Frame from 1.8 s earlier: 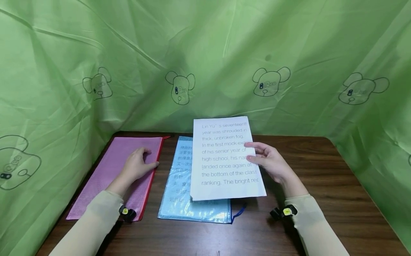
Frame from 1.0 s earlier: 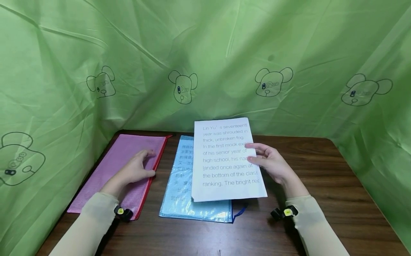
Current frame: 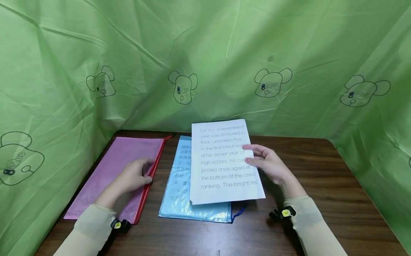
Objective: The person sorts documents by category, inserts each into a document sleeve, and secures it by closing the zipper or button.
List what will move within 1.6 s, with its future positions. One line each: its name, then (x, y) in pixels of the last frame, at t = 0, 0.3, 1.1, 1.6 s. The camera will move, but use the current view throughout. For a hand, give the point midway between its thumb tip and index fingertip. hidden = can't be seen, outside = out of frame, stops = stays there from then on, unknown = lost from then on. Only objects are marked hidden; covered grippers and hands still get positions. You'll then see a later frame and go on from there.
white sheets with English text: (224, 161) (221, 164) (205, 173) hidden
pink mesh sleeve with red zipper: (121, 178) (123, 176) (136, 168) hidden
left hand: (150, 170) (150, 166) (154, 155) unknown
right hand: (244, 155) (241, 157) (223, 162) unknown

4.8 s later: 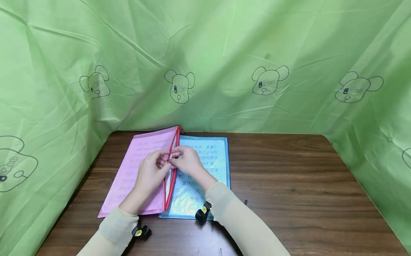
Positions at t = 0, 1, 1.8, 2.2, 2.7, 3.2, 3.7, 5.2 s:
left hand: (165, 159) (166, 161) (164, 161) (167, 164) (171, 138) (174, 137) (173, 133) unknown
right hand: (168, 157) (183, 132) (184, 137) (188, 141) (190, 140) stops

